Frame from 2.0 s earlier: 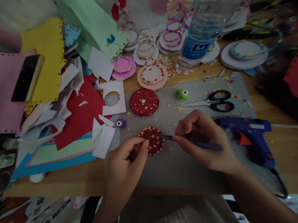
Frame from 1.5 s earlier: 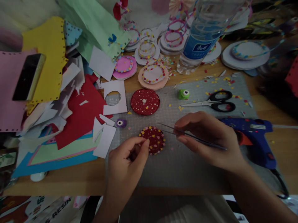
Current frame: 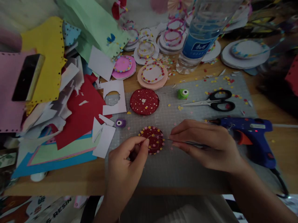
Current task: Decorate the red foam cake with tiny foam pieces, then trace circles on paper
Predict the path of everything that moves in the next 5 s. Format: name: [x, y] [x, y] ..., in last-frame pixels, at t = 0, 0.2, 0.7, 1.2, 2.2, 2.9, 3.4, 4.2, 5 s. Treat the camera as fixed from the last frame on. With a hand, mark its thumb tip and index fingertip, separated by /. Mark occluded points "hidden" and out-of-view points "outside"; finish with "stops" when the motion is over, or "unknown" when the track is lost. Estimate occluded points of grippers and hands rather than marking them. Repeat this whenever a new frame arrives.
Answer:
purple tweezers: [192, 143] [192, 143] [201, 139] [250, 147] [182, 107] hidden hidden hidden outside
tiny yellow foam piece: hidden hidden hidden hidden hidden hidden hidden [228, 205] [145, 179]
right hand: [173, 145]/[168, 148] [174, 146]/[168, 148] [182, 139]/[183, 137] [232, 132]/[248, 129] [169, 109]/[173, 106] unknown

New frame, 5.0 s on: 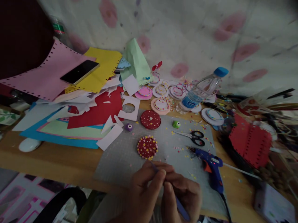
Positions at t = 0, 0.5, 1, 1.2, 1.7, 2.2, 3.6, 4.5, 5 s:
purple tweezers: [170, 191] [125, 183] [147, 173] [154, 175] stops
blue hot glue gun: [210, 164] [209, 160] [228, 165] [207, 168] stops
tiny yellow foam piece: [150, 159] [136, 151] [154, 159] [161, 163] stops
left hand: [167, 171]/[176, 173] [135, 160]/[125, 188] [151, 171]/[140, 194] [156, 175]/[143, 197] stops
right hand: [169, 184]/[172, 185] [203, 166]/[211, 171] [211, 169]/[234, 173] [196, 173]/[218, 176] [193, 174]/[217, 177] [193, 173]/[215, 178] [196, 175]/[218, 180] [194, 175]/[219, 180] [191, 176]/[216, 178]

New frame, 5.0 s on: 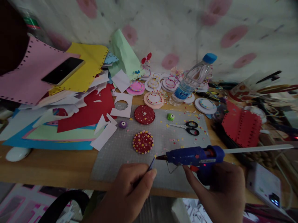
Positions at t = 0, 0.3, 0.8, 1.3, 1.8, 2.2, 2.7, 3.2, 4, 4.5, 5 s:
purple tweezers: [149, 168] [140, 184] [153, 182] [159, 183] [179, 163] [166, 151] [165, 150] [165, 150] [165, 150] [183, 152] [200, 154]
blue hot glue gun: [198, 159] [203, 146] [203, 148] stops
tiny yellow foam piece: [155, 157] [149, 149] [150, 148] [154, 149] [158, 141] [148, 138] [144, 140] [144, 141] [144, 141] hidden hidden
left hand: [152, 170]/[138, 194] [151, 160]/[144, 188] [155, 158]/[162, 184] [161, 161]/[152, 180] [145, 151]/[150, 159] [149, 145]/[152, 148] [151, 144]/[152, 152] [151, 144]/[150, 154] [151, 143]/[152, 152] [145, 138]/[155, 150] [141, 140]/[151, 154]
right hand: [184, 166]/[209, 166] [195, 152]/[211, 152] [181, 169]/[188, 168] [161, 188]/[153, 184] [174, 154]/[185, 161] [159, 142]/[167, 145] [157, 143]/[165, 145] stops

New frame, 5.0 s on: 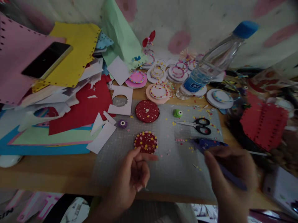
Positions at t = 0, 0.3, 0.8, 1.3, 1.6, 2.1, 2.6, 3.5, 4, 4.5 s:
purple tweezers: [218, 165] [183, 150] [208, 174] outside outside outside outside [168, 207] [154, 208] [157, 209]
blue hot glue gun: [210, 146] [210, 146] [210, 146] [210, 146] [210, 146] [210, 146] [210, 146] [210, 146] [222, 151] [238, 158]
tiny pink foam piece: hidden hidden [178, 145] [170, 183] [172, 191] [170, 191] [170, 191] [156, 163] [152, 163] [156, 163]
left hand: [143, 146]/[156, 161] [132, 155]/[142, 166] [151, 168]/[153, 171] [179, 186]/[179, 183] [178, 187]/[183, 185] [177, 191]/[186, 197] [176, 189]/[187, 194] [172, 180]/[158, 204] [165, 185]/[158, 204] [166, 187]/[159, 209]
right hand: [204, 153]/[218, 158] [179, 147]/[180, 149] [198, 163]/[213, 173] [202, 220]/outside outside outside [212, 216]/outside [184, 215]/[178, 212] unknown

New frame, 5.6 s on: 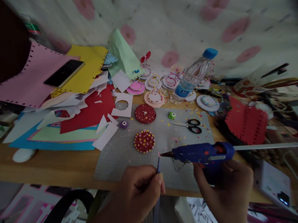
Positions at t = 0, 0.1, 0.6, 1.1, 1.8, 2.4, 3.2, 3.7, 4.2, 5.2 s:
purple tweezers: [157, 189] [157, 189] [157, 188] [157, 188] [157, 189] [156, 189] [149, 182] [154, 170] [174, 137] [167, 137]
blue hot glue gun: [205, 157] [205, 157] [205, 157] [205, 157] [205, 156] [207, 157] [211, 153] stops
tiny pink foam piece: [159, 155] [159, 155] [159, 154] [159, 154] [159, 155] [158, 153] [146, 145] [149, 149] [151, 131] [146, 133]
left hand: [162, 175]/[159, 198] [162, 175]/[159, 198] [162, 174]/[158, 197] [161, 174]/[158, 196] [159, 174]/[157, 196] [159, 172]/[157, 193] [152, 156]/[154, 177] [158, 158]/[148, 179] [133, 141]/[138, 144] [147, 143]/[145, 146]
right hand: [191, 163]/[201, 162] [190, 163]/[199, 163] [192, 163]/[205, 165] [195, 162]/[212, 182] [195, 161]/[214, 174] [191, 163]/[213, 169] [204, 159]/[218, 158] [159, 182]/[154, 190] [168, 130]/[177, 132] [161, 133]/[169, 134]

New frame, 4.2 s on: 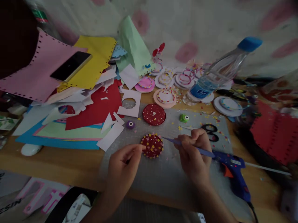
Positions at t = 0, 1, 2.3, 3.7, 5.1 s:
purple tweezers: [190, 147] [182, 146] [180, 147] [194, 141] [237, 179]
tiny pink foam piece: [162, 137] [155, 139] [155, 138] hidden hidden
left hand: [141, 146]/[145, 149] [156, 149]/[153, 152] [148, 148]/[154, 141] [145, 148]/[155, 140] [133, 168]/[131, 187]
right hand: [183, 139]/[194, 141] [174, 140]/[183, 143] [173, 141]/[182, 144] [187, 136]/[200, 140] [228, 170]/[235, 168]

